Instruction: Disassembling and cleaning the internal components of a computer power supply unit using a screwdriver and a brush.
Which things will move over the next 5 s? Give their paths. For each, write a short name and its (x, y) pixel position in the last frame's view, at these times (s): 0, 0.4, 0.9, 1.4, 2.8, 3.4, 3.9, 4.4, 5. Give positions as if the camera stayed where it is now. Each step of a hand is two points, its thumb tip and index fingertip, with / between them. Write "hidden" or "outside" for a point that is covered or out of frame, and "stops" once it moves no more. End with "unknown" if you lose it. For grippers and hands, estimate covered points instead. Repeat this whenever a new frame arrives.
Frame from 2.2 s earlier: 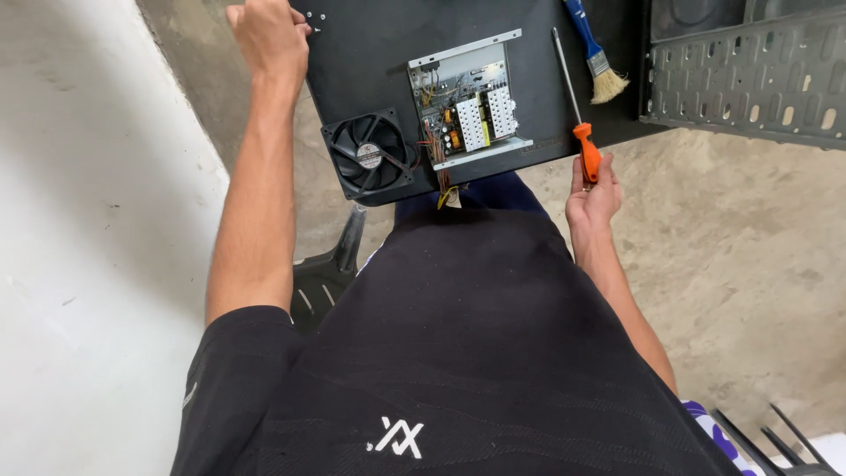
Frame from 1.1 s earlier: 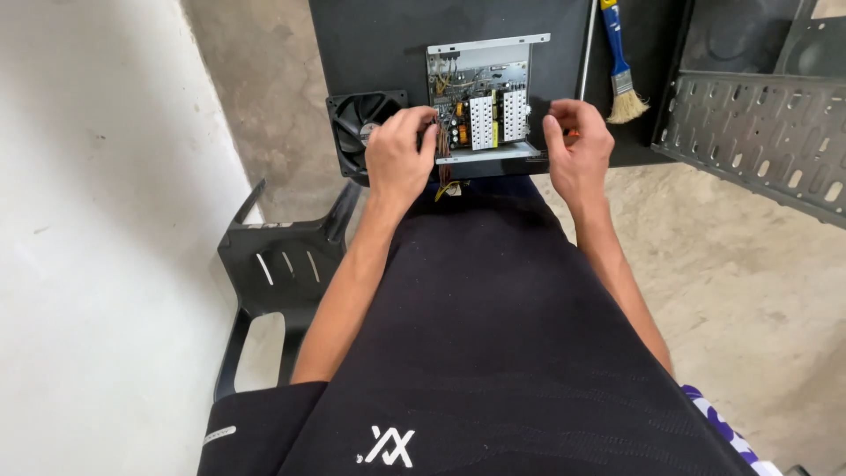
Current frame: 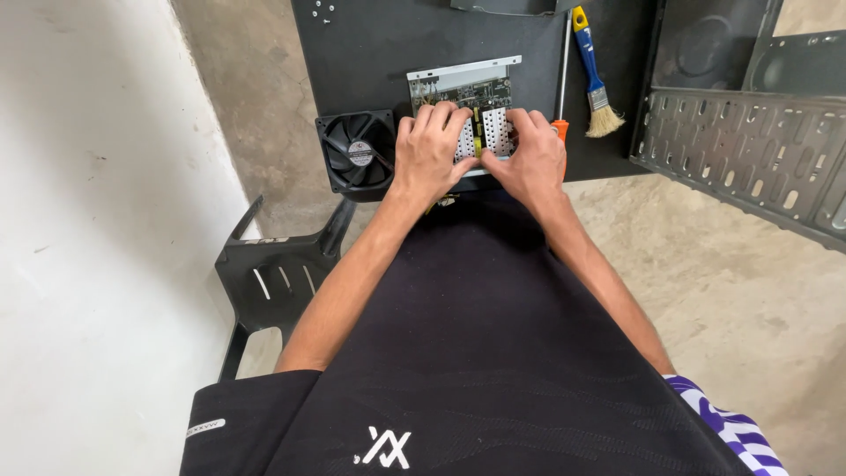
blue and yellow paintbrush: (592, 74) (592, 74) (592, 74) (592, 74) (582, 78) (541, 91) (558, 73) (542, 122) (560, 131)
left hand: (473, 162)/(467, 114) (422, 138)/(419, 106) (414, 162)/(400, 127) (481, 155)/(469, 100) (492, 158)/(476, 106) (493, 159)/(479, 105) (497, 162)/(473, 110) (494, 161)/(483, 107) (495, 164)/(488, 108)
right hand: (485, 152)/(505, 121) (486, 150)/(507, 117) (486, 150)/(505, 118) (483, 149)/(502, 117) (585, 91)/(592, 78) (540, 88)/(537, 85) (557, 66)/(557, 66) (534, 119)/(532, 120) (554, 121)/(554, 129)

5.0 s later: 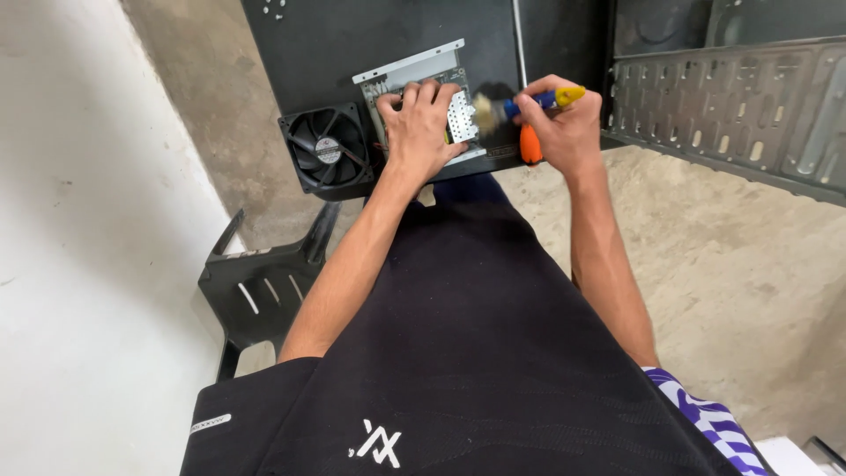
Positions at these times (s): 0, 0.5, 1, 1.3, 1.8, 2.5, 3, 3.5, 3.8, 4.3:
blue and yellow paintbrush: (526, 104) (518, 112) (479, 128) (440, 105) (468, 69) (441, 85) (404, 109) (438, 100) (440, 113) (431, 128)
power supply circuit board: (426, 118) (418, 124) (408, 133) (398, 138) (391, 136) (392, 135) (392, 141) (394, 142) (405, 142) (403, 146)
silver metal power supply casing: (419, 107) (415, 108) (414, 116) (408, 117) (406, 119) (407, 117) (407, 119) (407, 117) (412, 115) (406, 118)
left hand: (468, 148)/(454, 90) (457, 150)/(452, 97) (385, 156)/(366, 126) (399, 167)/(372, 130) (398, 167)/(372, 140) (397, 167)/(374, 141) (397, 169)/(374, 140) (398, 172)/(374, 140) (418, 167)/(340, 105) (420, 172)/(336, 97)
right hand: (519, 94)/(520, 103) (516, 103)/(516, 105) (472, 118)/(474, 121) (433, 111)/(431, 104) (461, 57)/(462, 67) (434, 87)/(430, 84) (401, 117)/(393, 108) (430, 102)/(430, 98) (434, 119)/(435, 108) (419, 126)/(419, 118)

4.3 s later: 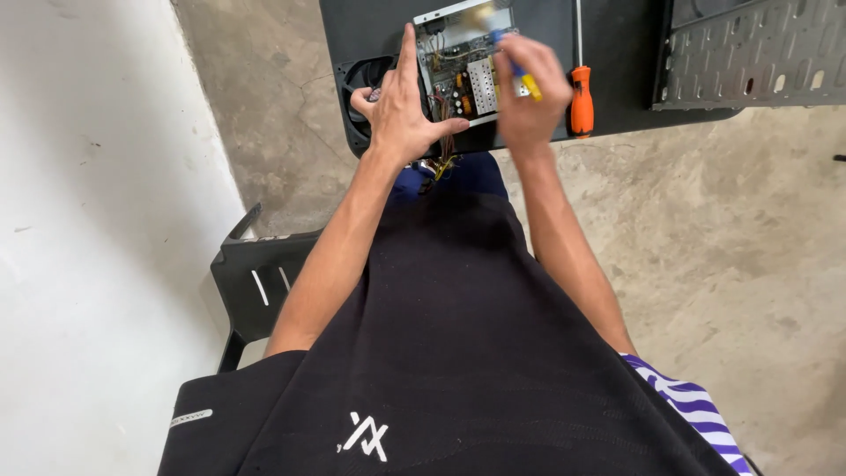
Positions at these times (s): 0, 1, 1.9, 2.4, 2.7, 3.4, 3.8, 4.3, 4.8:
blue and yellow paintbrush: (509, 56) (431, 59) (425, 60) (422, 44) (446, 76) (429, 97) (460, 79) (458, 98) (455, 86)
power supply circuit board: (473, 81) (495, 79) stops
silver metal power supply casing: (471, 65) (506, 70) stops
black cooling fan: (371, 97) (371, 97) (371, 97) (371, 97) (372, 102) (374, 71) (394, 97) (401, 100) (403, 106)
left hand: (479, 123)/(407, 31) (474, 126)/(380, 50) (477, 127)/(376, 51) (465, 152)/(392, 52) (403, 142)/(386, 66) (393, 107)/(373, 20) (413, 131)/(386, 56) (428, 133)/(389, 57) (455, 159)/(447, 151)
right hand: (497, 54)/(500, 41) (422, 51)/(427, 58) (414, 61)/(417, 64) (416, 35)/(414, 42) (436, 66)/(442, 72) (420, 91)/(427, 100) (451, 66)/(455, 74) (450, 96)/(449, 93) (447, 90)/(452, 84)

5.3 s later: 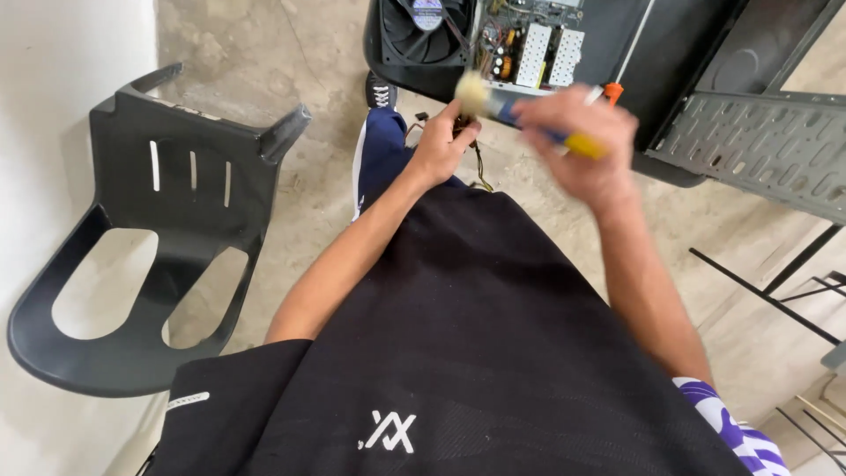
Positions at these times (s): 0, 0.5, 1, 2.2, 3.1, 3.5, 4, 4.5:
blue and yellow paintbrush: (531, 119) (513, 165) (516, 180) (503, 213) (451, 239) (507, 221) (535, 160) (493, 210)
bundle of colored power cables: (465, 128) (472, 139) (472, 140) (473, 154) (476, 145) (458, 139) (464, 163) (463, 173)
left hand: (478, 122)/(480, 109) (490, 146)/(494, 95) (485, 147)/(479, 93) (480, 117)/(493, 120) (488, 152)/(490, 131) (459, 146)/(456, 132) (460, 164)/(464, 135) (453, 155)/(456, 129)
right hand: (523, 119)/(522, 127) (503, 168)/(504, 166) (510, 182)/(511, 182) (492, 229)/(490, 222) (448, 249)/(444, 244) (500, 229)/(497, 224) (535, 169)/(530, 157) (486, 223)/(479, 218)

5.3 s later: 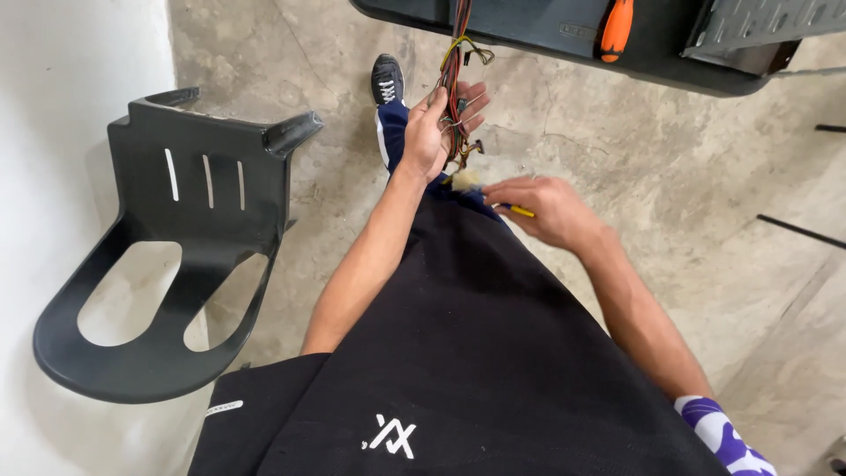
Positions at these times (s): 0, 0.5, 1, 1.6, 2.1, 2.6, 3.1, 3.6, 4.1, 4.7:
blue and yellow paintbrush: (493, 197) (486, 220) (505, 131) (486, 91) (492, 68) (591, 132) (674, 2) outside outside outside
bundle of colored power cables: (453, 103) (453, 110) (455, 82) (446, 64) (449, 67) (439, 48) (437, 27) (456, 25) stops
left hand: (443, 88)/(467, 89) (440, 86)/(462, 87) (452, 86)/(462, 66) (454, 91)/(446, 67) (453, 86)/(454, 65) (437, 60)/(447, 41) (410, 32)/(415, 19) outside outside outside
right hand: (493, 210)/(486, 203) (491, 234)/(480, 229) (511, 152)/(503, 147) (488, 98)/(483, 91) (492, 78)/(487, 74) (587, 89)/(580, 98) outside outside outside outside

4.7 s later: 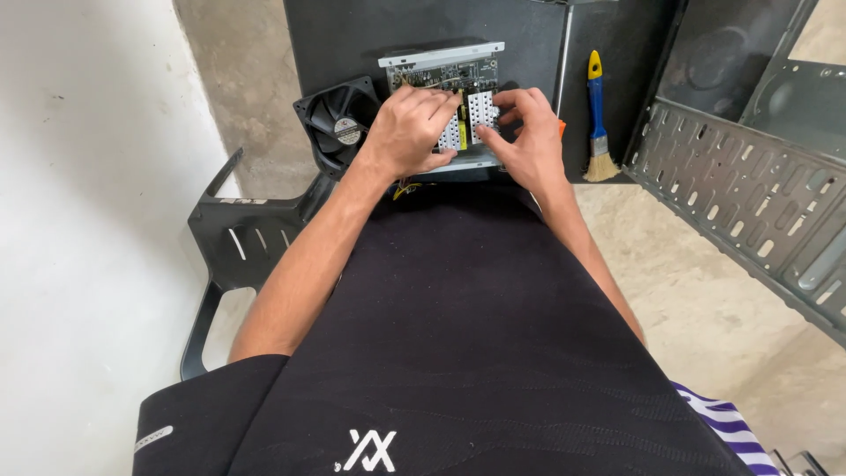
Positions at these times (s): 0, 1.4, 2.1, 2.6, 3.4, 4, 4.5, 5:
blue and yellow paintbrush: (598, 122) (598, 122) (598, 122) (598, 122) (598, 122) (598, 122) (595, 97) (570, 159)
power supply circuit board: (452, 108) (456, 122) (456, 119) (452, 115) (439, 113) (435, 130) (442, 130) (445, 127)
silver metal power supply casing: (443, 106) (443, 106) (443, 106) (443, 106) (438, 100) (457, 122) (458, 137) (458, 137)
left hand: (452, 151)/(456, 98) (482, 184)/(450, 80) (350, 138)/(302, 101) (474, 169)/(456, 88) (478, 162)/(455, 87) (470, 185)/(460, 103) (454, 192)/(465, 116) (456, 207)/(465, 115)
right hand: (479, 127)/(492, 104) (461, 141)/(491, 110) (467, 136)/(489, 108) (463, 135)/(482, 108) (531, 132)/(527, 119) (484, 178)/(491, 178) (586, 125)/(610, 94) (569, 166)/(576, 172)

